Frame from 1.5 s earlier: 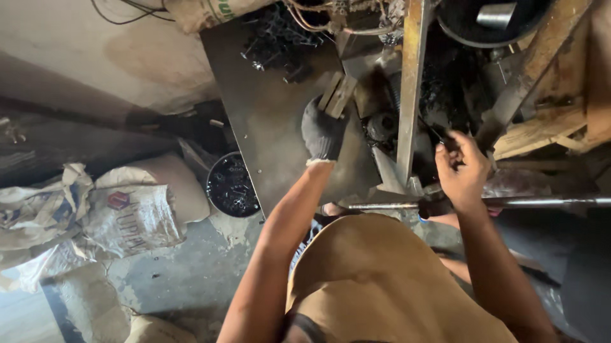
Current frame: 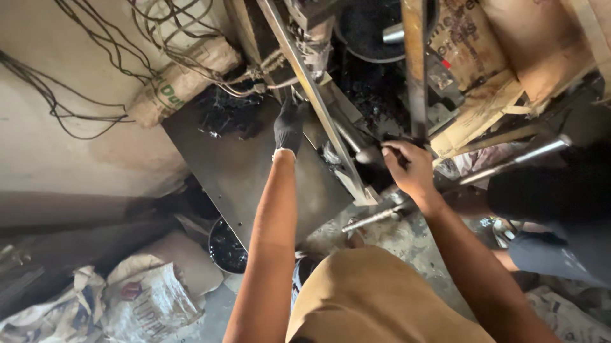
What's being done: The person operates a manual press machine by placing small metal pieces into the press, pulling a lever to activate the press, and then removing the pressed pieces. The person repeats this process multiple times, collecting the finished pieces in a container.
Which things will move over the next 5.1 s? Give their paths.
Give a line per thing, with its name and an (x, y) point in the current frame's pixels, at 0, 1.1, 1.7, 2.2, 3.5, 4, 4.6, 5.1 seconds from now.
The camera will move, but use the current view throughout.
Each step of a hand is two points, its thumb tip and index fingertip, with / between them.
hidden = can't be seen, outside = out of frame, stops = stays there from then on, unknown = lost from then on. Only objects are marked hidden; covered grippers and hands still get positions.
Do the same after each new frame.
long steel screw handle bar: (411, 202) (409, 225) (410, 204) (407, 201) (387, 203) (394, 200) (402, 200) (402, 201)
black control lever: hidden hidden hidden hidden (444, 50) (421, 52) stops
left hand: (305, 107)/(299, 99) (282, 237)/(280, 226) (367, 248)/(361, 229) (346, 261)/(336, 261) (336, 243)/(334, 243) (343, 242)/(340, 243) (356, 240)/(347, 247) (355, 239)/(346, 245)
right hand: (387, 151)/(387, 144) (400, 218)/(389, 213) (541, 106)/(534, 115) (524, 101)/(514, 104) (444, 68)/(445, 60) (417, 48)/(415, 44) (420, 49)/(416, 46) (420, 51)/(415, 47)

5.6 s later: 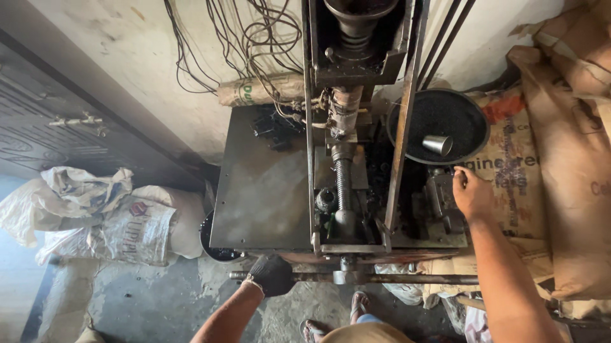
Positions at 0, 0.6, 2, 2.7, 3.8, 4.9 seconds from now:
long steel screw handle bar: (349, 277) (350, 276) (354, 285) (356, 270) (360, 275) (306, 287)
black control lever: (461, 177) (462, 177) (468, 181) (474, 189) hidden hidden
left hand: (292, 279)/(283, 279) (293, 278)/(283, 279) (294, 282)/(285, 283) (296, 275)/(289, 274) (267, 273)/(260, 269) (280, 245)/(286, 240)
right hand: (457, 171)/(456, 165) (458, 172)/(457, 165) (480, 178)/(477, 169) (487, 217)/(486, 211) (489, 225)/(488, 227) (292, 269)/(294, 273)

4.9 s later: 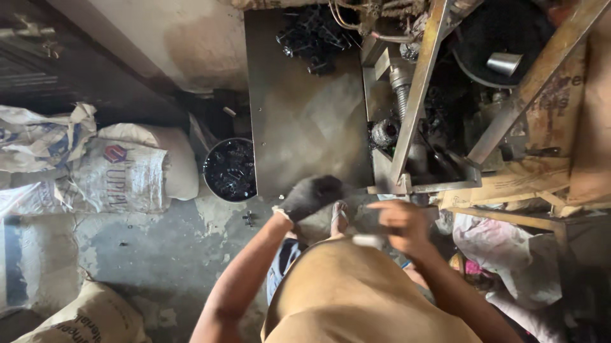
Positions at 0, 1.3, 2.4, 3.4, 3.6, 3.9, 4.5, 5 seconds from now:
steel mold half with guide pins: hidden hidden (333, 104) (300, 151) (305, 148) (309, 140) (348, 140) (336, 137)
steel mold half with cavities: hidden hidden (339, 108) (311, 153) (316, 149) (320, 140) (353, 142) (346, 141)
long steel screw handle bar: (372, 233) (432, 211) stops
thin metal pick tool: hidden hidden hidden (462, 45) (475, 53) (464, 79) (437, 136) (437, 135)
left hand: (338, 195)/(338, 188) (313, 111)/(308, 100) (331, 116)/(318, 89) (306, 187)/(292, 157) (312, 175)/(294, 135) (326, 163)/(310, 124) (353, 155)/(359, 109) (341, 157)/(351, 117)
right hand: (379, 223)/(388, 227) (540, 153)/(536, 147) (409, 68)/(405, 69) (472, 57)/(467, 54) (506, 46)/(504, 44) (465, 73)/(460, 82) (437, 145)/(441, 140) (443, 147)/(446, 142)

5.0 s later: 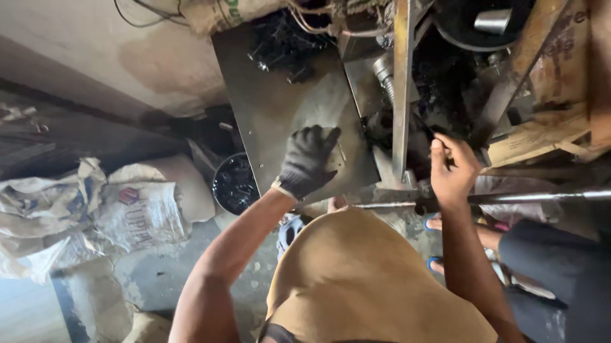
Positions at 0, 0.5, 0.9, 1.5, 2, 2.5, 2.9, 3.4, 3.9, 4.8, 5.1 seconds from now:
steel mold half with guide pins: (326, 151) (292, 178) (291, 177) (294, 177) (291, 174) (305, 166) (335, 93) hidden hidden hidden hidden
steel mold half with cavities: (336, 152) (326, 151) (326, 152) (325, 153) (319, 171) (316, 169) (345, 98) hidden hidden hidden hidden
long steel screw handle bar: (430, 205) (430, 205) (430, 205) (430, 205) (430, 205) (430, 205) (430, 205) (430, 205) (430, 205) (451, 215) (425, 212)
black molded plastic piece: hidden (327, 150) (319, 117) hidden hidden hidden hidden hidden hidden hidden hidden
left hand: (335, 169)/(336, 129) (306, 199)/(268, 158) (309, 202)/(266, 162) (309, 201)/(280, 164) (302, 199)/(275, 157) (319, 181)/(295, 162) (349, 110)/(328, 96) (360, 82)/(340, 51) (358, 73)/(349, 70) (318, 164)/(315, 149) (295, 195)/(291, 182)
right hand: (436, 141)/(439, 135) (341, 145)/(350, 136) (333, 112)/(335, 114) (351, 164)/(323, 135) (327, 190)/(303, 156) (354, 190)/(361, 157) (437, 145)/(448, 130) (435, 152)/(438, 144) (439, 153)/(441, 147) (539, 225)/(545, 217) (482, 197)/(509, 180)

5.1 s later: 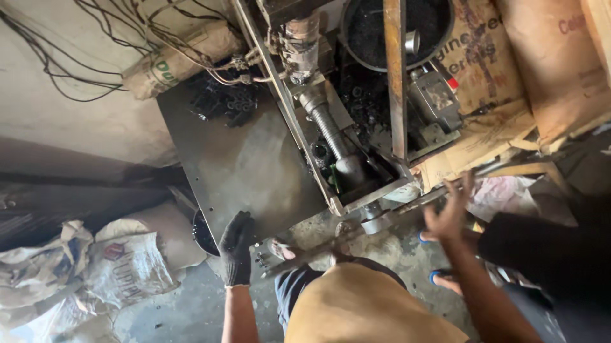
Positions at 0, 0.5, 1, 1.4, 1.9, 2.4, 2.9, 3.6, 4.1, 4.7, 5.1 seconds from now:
long steel screw handle bar: (377, 224) (381, 230) (388, 222) (394, 225) (378, 219) (366, 215) (356, 210) (360, 213) (365, 215) stops
black control lever: hidden hidden hidden hidden hidden hidden (438, 74) (424, 75) (428, 75) stops
left hand: (249, 226)/(245, 214) (254, 234)/(253, 223) (340, 253)/(344, 227) (332, 256)/(323, 255) (298, 269)/(286, 273) (316, 243)/(305, 245) (311, 244)/(309, 244) (321, 243)/(313, 245) (329, 245)/(318, 249) stops
right hand: (427, 201)/(445, 181) (381, 228)/(371, 224) (537, 157)/(532, 159) (533, 156)/(535, 152) (484, 152)/(473, 152) (470, 146)/(461, 144) (440, 96)/(442, 83) (421, 74)/(418, 71) (423, 73)/(421, 64) stops

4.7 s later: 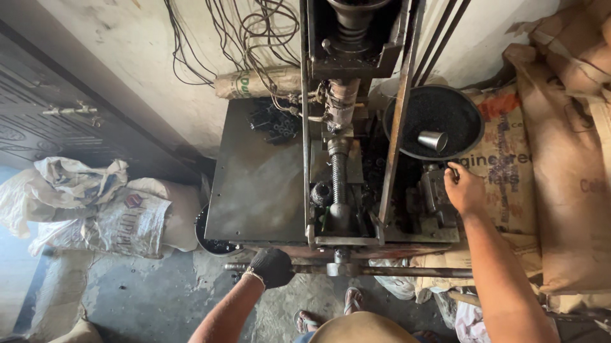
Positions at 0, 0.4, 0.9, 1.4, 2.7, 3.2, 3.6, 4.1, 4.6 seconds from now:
long steel screw handle bar: (340, 270) (342, 270) (343, 269) (343, 270) (347, 261) (353, 264) (349, 262) (351, 267) (347, 273)
black control lever: (453, 174) (455, 174) (457, 174) (459, 176) (466, 179) (473, 182) (466, 183) (460, 170) hidden
left hand: (291, 273)/(282, 272) (293, 273)/(282, 272) (293, 269)/(282, 270) (295, 272)/(284, 271) (296, 266)/(289, 263) (302, 267)/(295, 263) (266, 265)/(256, 263) (264, 265)/(256, 263) (258, 269)/(251, 266)
right hand: (447, 169)/(450, 162) (451, 169)/(452, 161) (453, 169)/(452, 161) (457, 170)/(455, 161) (463, 199)/(467, 200) (480, 219)/(480, 205) (480, 217)/(482, 211) (463, 185)/(464, 182) (366, 126)/(365, 116)

